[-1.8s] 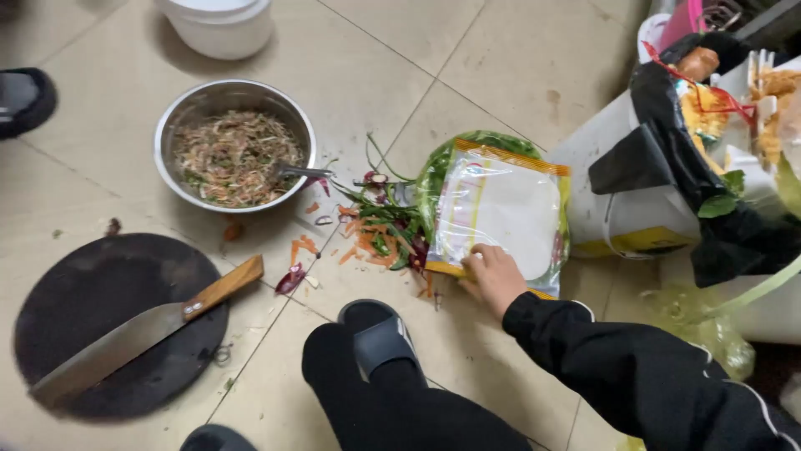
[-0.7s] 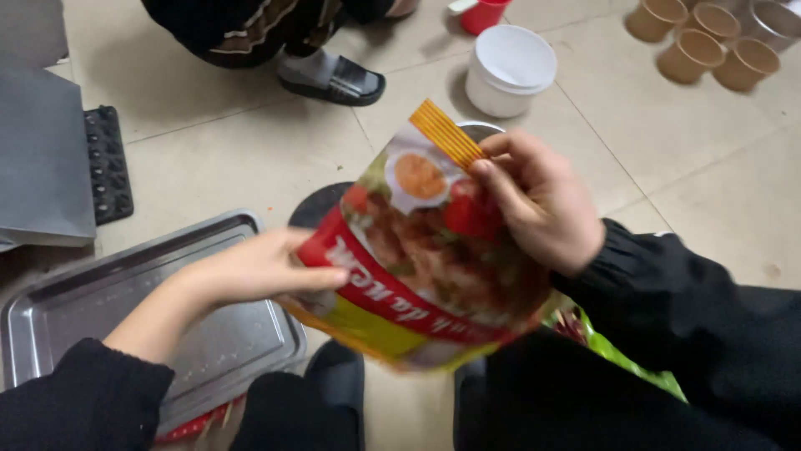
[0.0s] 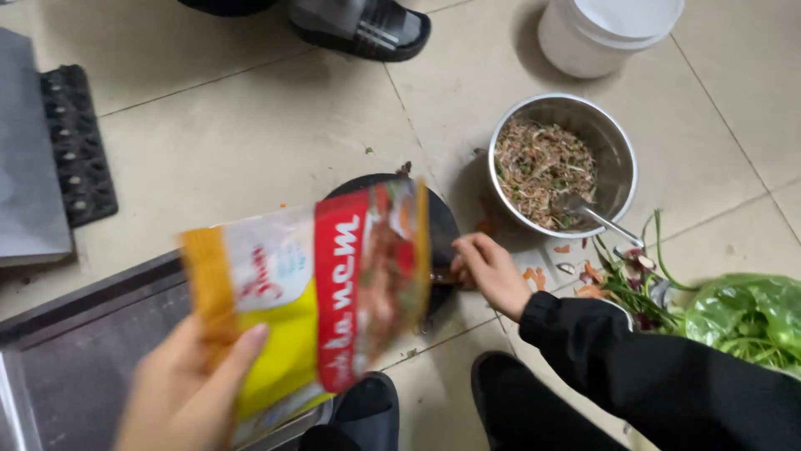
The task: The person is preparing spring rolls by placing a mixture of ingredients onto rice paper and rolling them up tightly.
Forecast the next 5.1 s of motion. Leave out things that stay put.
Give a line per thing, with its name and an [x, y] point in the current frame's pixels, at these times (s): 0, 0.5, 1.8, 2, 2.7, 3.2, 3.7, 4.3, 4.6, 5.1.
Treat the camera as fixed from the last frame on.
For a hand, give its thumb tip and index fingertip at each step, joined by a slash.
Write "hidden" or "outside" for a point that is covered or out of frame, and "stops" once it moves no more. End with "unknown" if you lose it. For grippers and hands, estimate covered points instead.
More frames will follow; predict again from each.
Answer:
printed plastic rice paper packet: [307, 301] [367, 165] [363, 272] [368, 277] [368, 268] [368, 269] [369, 271] [384, 269] [466, 298] [481, 321]
knife with wooden handle: [441, 276] [445, 254] [413, 219] [394, 201] [417, 217] [472, 244] [640, 352] [734, 329] [760, 341] [760, 341]
left hand: [255, 345]/[255, 318] [273, 206]/[302, 150] [373, 319]/[370, 295] [330, 229]/[337, 207] [321, 219]/[331, 197] [324, 219]/[330, 193] [327, 219]/[317, 195] [349, 223]/[343, 221] [419, 286]/[421, 276] [446, 324]/[443, 317]
right hand: [458, 251]/[455, 248] [487, 317]/[488, 292] [483, 255]/[460, 226] [446, 228]/[425, 203] [471, 240]/[450, 217] [539, 279]/[511, 243] [663, 396]/[653, 349] [688, 357]/[707, 334] [543, 289]/[541, 246] [593, 265]/[584, 256]

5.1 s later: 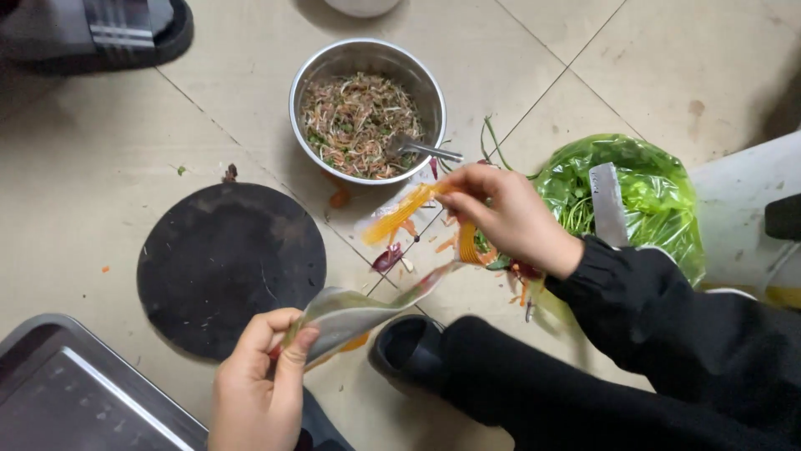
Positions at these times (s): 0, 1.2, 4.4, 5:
printed plastic rice paper packet: [350, 316] [363, 326] [555, 318] [555, 318]
orange plastic packet strip: [403, 210] [433, 227] stops
left hand: [309, 338]/[308, 329] [330, 351]/[317, 340] unknown
right hand: [452, 204]/[443, 197] [451, 308]/[428, 304] [664, 266]/[668, 267] [695, 280]/[693, 282]

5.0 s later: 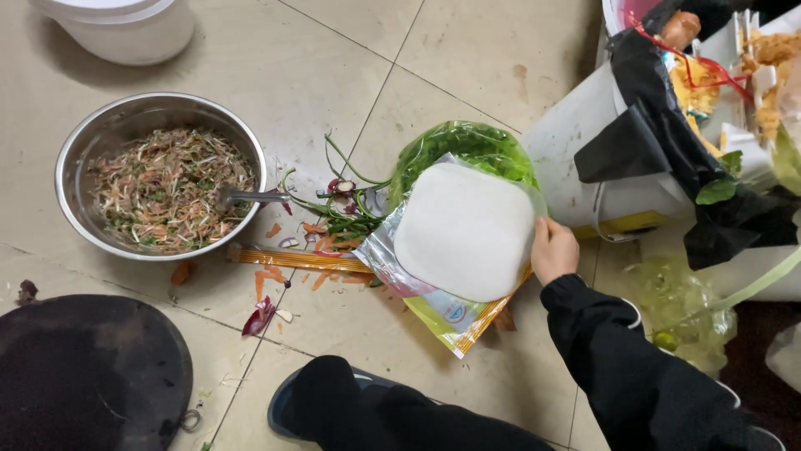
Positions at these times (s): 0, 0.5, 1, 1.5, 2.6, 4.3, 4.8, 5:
round black cutting board: [88, 376] [89, 394] [47, 404] [69, 370] stops
translucent rice paper sheet: [473, 229] [490, 218] outside [99, 411] [101, 369] [35, 371] stops
metal spoon: [250, 197] [250, 197] [250, 197] [250, 197] [250, 197] [207, 195] [221, 167] [220, 168]
right hand: [538, 221]/[540, 222] [548, 210]/[537, 202] [115, 342]/[120, 346] [56, 338]/[63, 332] [240, 260]/[200, 253] [187, 194]/[173, 195] [195, 153]/[187, 161] [208, 154]/[196, 159]

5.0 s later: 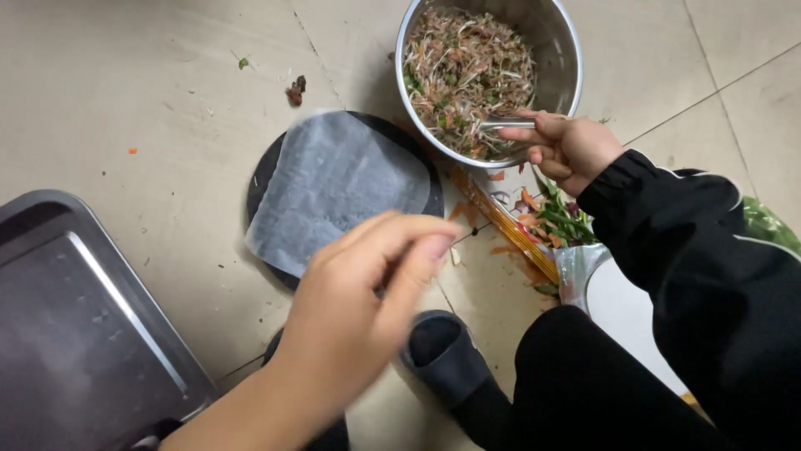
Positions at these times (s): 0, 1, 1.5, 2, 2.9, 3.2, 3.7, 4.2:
metal spoon: [501, 124] [412, 236] [386, 248] [386, 251] [466, 147] [478, 140] [457, 129] [476, 148]
portion of meat and vegetable filling: hidden [366, 243] [348, 265] [351, 255] stops
left hand: [440, 272]/[455, 253] [353, 341]/[354, 287] [349, 334]/[350, 288] [335, 291]/[331, 248] [320, 295]/[296, 234] stops
right hand: [545, 123]/[522, 115] [460, 226]/[440, 226] [435, 272]/[407, 255] [432, 274]/[412, 263] [507, 151]/[490, 144] [527, 128]/[508, 133] [504, 126]/[486, 124] [539, 147]/[516, 140]

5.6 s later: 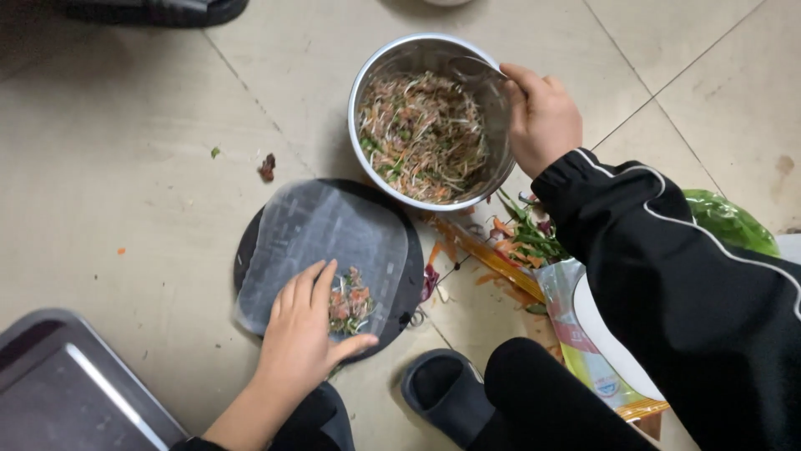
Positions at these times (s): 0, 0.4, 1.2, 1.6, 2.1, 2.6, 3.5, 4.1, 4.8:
metal spoon: [482, 68] [475, 94] [448, 153] [475, 84] [422, 160] [459, 108] [430, 176] [431, 148] [385, 300]
steel bowl of filling: [433, 121] [438, 126] [445, 119] [438, 115] [448, 112] [446, 116] [452, 141] stops
left hand: [372, 337]/[329, 264] [372, 176]/[345, 156] [373, 168]/[346, 145] [372, 165]/[342, 142] [363, 152]/[352, 138] [368, 156]/[349, 129] [289, 357]/[293, 327] [303, 374]/[306, 343] [363, 343]/[335, 291]
right hand: [511, 88]/[505, 73] [486, 98]/[481, 95] [474, 159]/[465, 153] [492, 87]/[488, 84] [454, 174]/[443, 163] [485, 121]/[475, 112] [472, 169]/[454, 168] [477, 157]/[459, 148] [442, 305]/[419, 292]

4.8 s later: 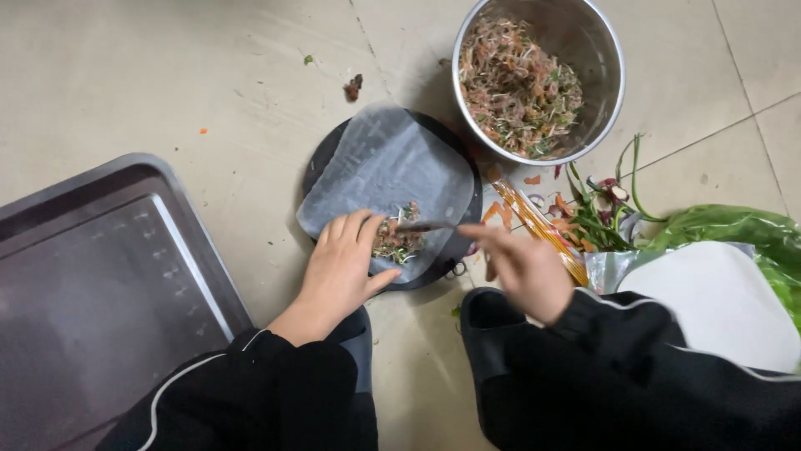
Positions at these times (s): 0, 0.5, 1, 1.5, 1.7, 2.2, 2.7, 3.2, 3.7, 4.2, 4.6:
metal spoon: [432, 227] [458, 205] [530, 149] stops
portion of meat and vegetable filling: [396, 238] [396, 237] [386, 241] [388, 239] [385, 242] [387, 246] [388, 244] [388, 244] [397, 236] [375, 221] [384, 216]
left hand: [394, 274]/[379, 218] [397, 259]/[389, 221] [375, 280]/[358, 230] [381, 276]/[365, 228] [379, 267]/[369, 230] [369, 271]/[356, 247] [377, 291]/[374, 282] [379, 285]/[372, 288] [372, 245]/[367, 242] [362, 204]/[362, 197] [380, 240]/[375, 200]
right hand: [485, 241]/[465, 226] [514, 227]/[494, 211] [532, 196]/[536, 143] [412, 266]/[414, 196] [406, 257]/[398, 223] [404, 264]/[406, 234] [415, 287]/[419, 281] [399, 300]/[405, 277] [416, 275]/[411, 267] [392, 241]/[387, 212] [392, 238]/[387, 198]

